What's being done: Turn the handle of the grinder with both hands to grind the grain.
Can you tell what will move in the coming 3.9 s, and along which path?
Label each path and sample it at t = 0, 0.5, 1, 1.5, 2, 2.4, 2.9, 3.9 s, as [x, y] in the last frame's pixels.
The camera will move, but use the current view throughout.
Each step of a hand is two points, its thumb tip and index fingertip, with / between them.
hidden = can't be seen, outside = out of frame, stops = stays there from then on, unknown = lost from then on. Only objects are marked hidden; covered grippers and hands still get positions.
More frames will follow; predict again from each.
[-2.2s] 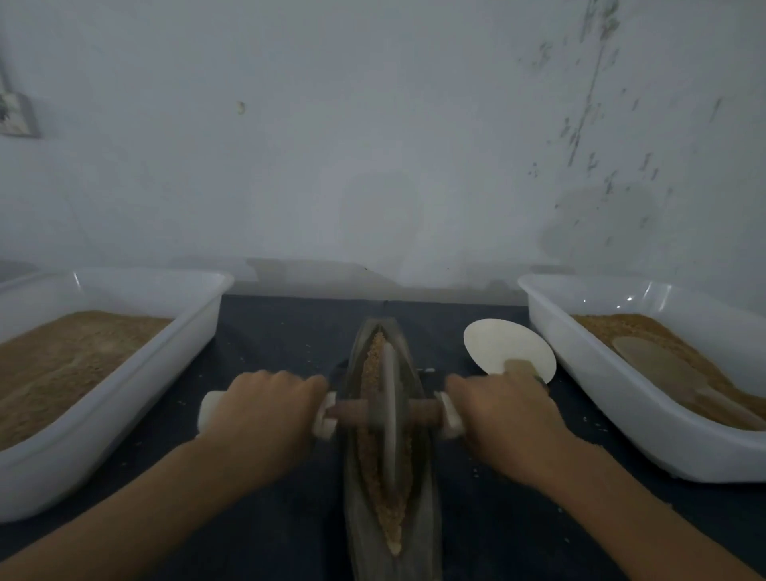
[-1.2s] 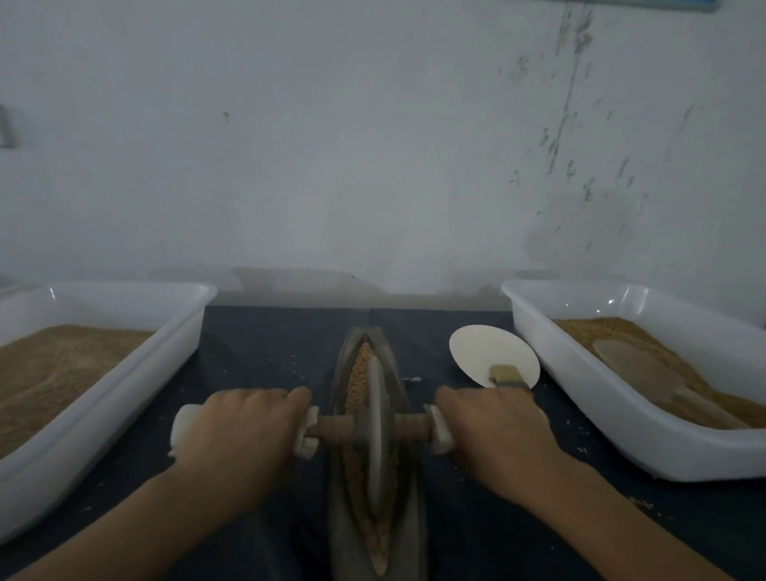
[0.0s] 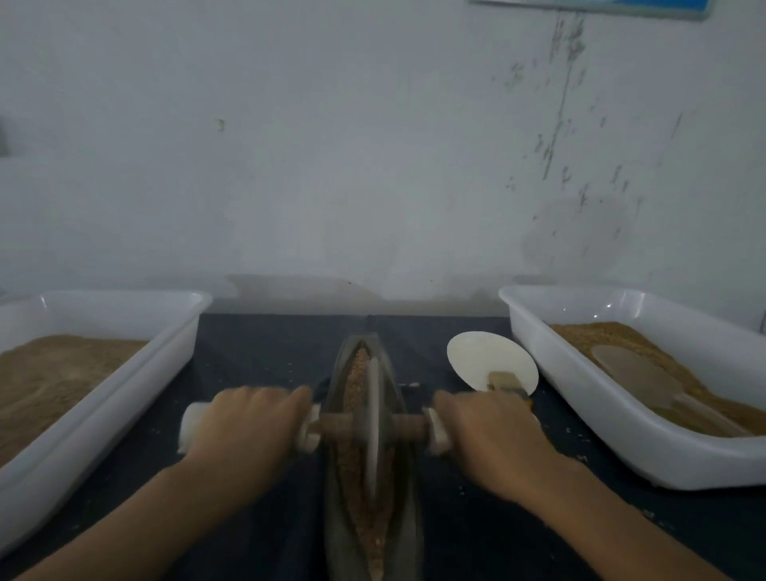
metal grinding wheel with handles: [373, 428] [371, 382] [376, 415] [376, 417] [376, 456] [367, 385] [373, 403] [372, 397]
left hand: [307, 433]/[304, 418] [307, 385]/[306, 373] [306, 418]/[300, 403] [307, 417]/[302, 401] [301, 470]/[288, 455] [307, 392]/[299, 383] [306, 410]/[298, 397] [306, 404]/[298, 390]
right hand: [441, 443]/[438, 424] [423, 385]/[428, 374] [433, 420]/[439, 409] [436, 428]/[441, 422] [447, 468]/[452, 444] [424, 385]/[426, 374] [424, 408]/[433, 397] [427, 402]/[433, 388]

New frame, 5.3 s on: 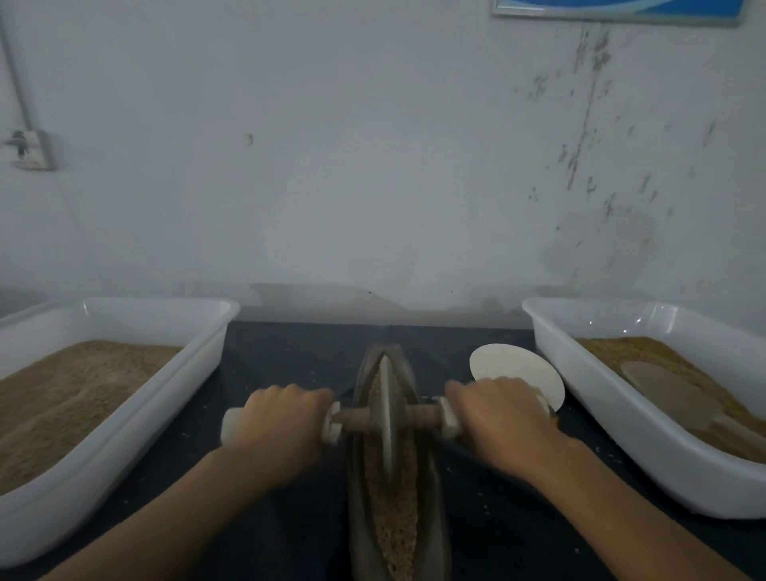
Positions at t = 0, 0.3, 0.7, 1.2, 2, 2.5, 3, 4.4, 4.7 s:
metal grinding wheel with handles: [387, 418] [404, 459] [390, 404] [391, 402] [386, 390] [404, 460] [391, 432] [386, 419] [393, 460]
left hand: [332, 427]/[323, 420] [332, 465]/[319, 451] [332, 410]/[326, 397] [336, 408]/[325, 396] [334, 399]/[325, 391] [329, 465]/[320, 443] [329, 436]/[317, 428] [328, 427]/[318, 416] [323, 475]/[310, 466]
right hand: [453, 426]/[453, 410] [469, 473]/[474, 452] [449, 407]/[454, 395] [449, 404]/[454, 396] [443, 391]/[445, 380] [465, 471]/[471, 449] [454, 445]/[459, 426] [448, 423]/[446, 404] [467, 461]/[458, 438]

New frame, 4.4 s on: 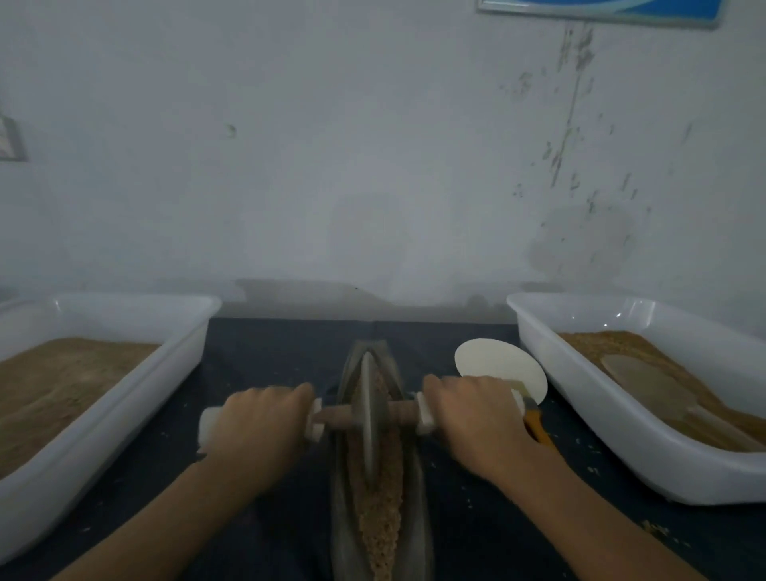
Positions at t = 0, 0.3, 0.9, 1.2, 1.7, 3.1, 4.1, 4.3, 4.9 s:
metal grinding wheel with handles: [370, 414] [376, 455] [379, 469] [376, 404] [390, 462] [391, 470] [380, 423] [372, 383] [379, 410]
left hand: [311, 424]/[301, 412] [306, 471]/[292, 463] [317, 473]/[295, 469] [316, 409]/[307, 400] [288, 512]/[296, 463] [294, 513]/[296, 473] [315, 429]/[307, 416] [319, 388]/[314, 378] [315, 412]/[311, 398]
right hand: [432, 417]/[431, 399] [451, 455]/[442, 432] [482, 502]/[468, 471] [433, 402]/[434, 387] [476, 505]/[471, 470] [471, 521]/[461, 469] [441, 437]/[447, 420] [431, 377]/[428, 367] [439, 425]/[441, 410]

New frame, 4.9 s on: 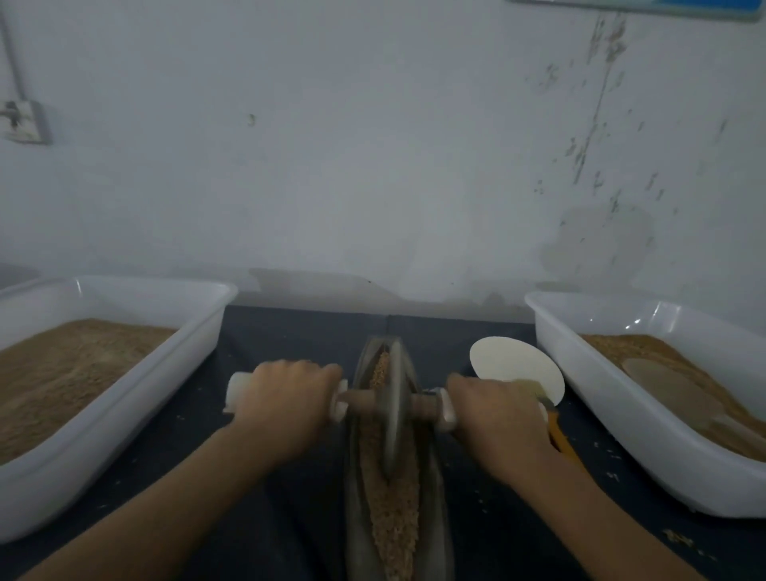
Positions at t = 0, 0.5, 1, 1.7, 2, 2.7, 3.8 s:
metal grinding wheel with handles: [394, 404] [408, 464] [395, 403] [388, 391] [401, 463] [393, 465] [382, 376]
left hand: [329, 403]/[326, 388] [325, 468]/[317, 445] [331, 404]/[329, 387] [327, 396]/[322, 384] [311, 468]/[303, 453] [307, 474]/[293, 464] [330, 384]/[321, 378]
right hand: [454, 422]/[457, 407] [474, 483]/[475, 458] [451, 410]/[453, 398] [452, 394]/[449, 378] [507, 508]/[495, 473] [505, 496]/[491, 466] [446, 369]/[440, 357]

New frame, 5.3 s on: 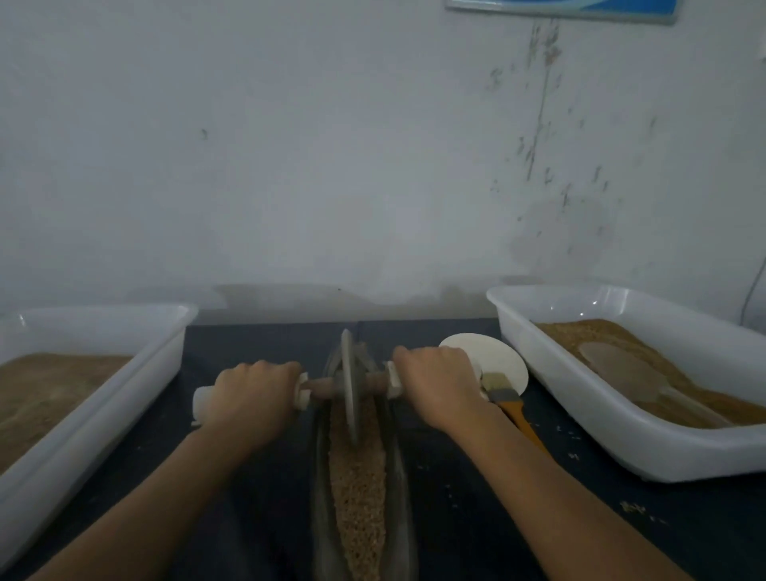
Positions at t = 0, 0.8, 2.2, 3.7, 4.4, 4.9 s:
metal grinding wheel with handles: [348, 386] [352, 386] [358, 387] [351, 382] [351, 389] [372, 465]
left hand: [301, 393]/[292, 388] [300, 393]/[292, 384] [300, 393]/[294, 383] [297, 393]/[288, 382] [294, 401]/[286, 393] [290, 486]/[282, 460]
right hand: [411, 377]/[408, 366] [404, 383]/[404, 370] [408, 385]/[409, 372] [406, 373]/[405, 363] [405, 378]/[402, 364] [466, 513]/[450, 467]

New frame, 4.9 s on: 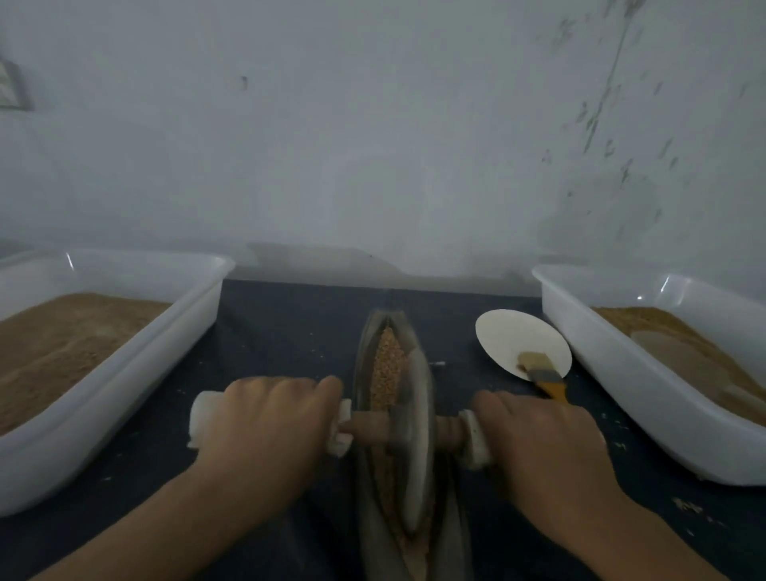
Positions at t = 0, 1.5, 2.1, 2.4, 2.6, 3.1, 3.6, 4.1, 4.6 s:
metal grinding wheel with handles: [413, 431] [418, 434] [400, 394] [403, 406] [396, 345] [419, 435] [408, 391] [392, 344] [419, 440]
left hand: [327, 443]/[323, 417] [330, 437]/[326, 415] [332, 402]/[331, 387] [333, 410]/[329, 395] [339, 349]/[334, 339] [336, 428]/[335, 409] [341, 391]/[341, 372] [336, 346]/[334, 336] [330, 447]/[332, 416]
right hand: [506, 490]/[496, 443] [503, 499]/[493, 445] [458, 407]/[454, 382] [463, 422]/[461, 395] [443, 343]/[444, 330] [483, 481]/[485, 445] [452, 424]/[463, 397] [443, 348]/[446, 331] [478, 462]/[488, 435]

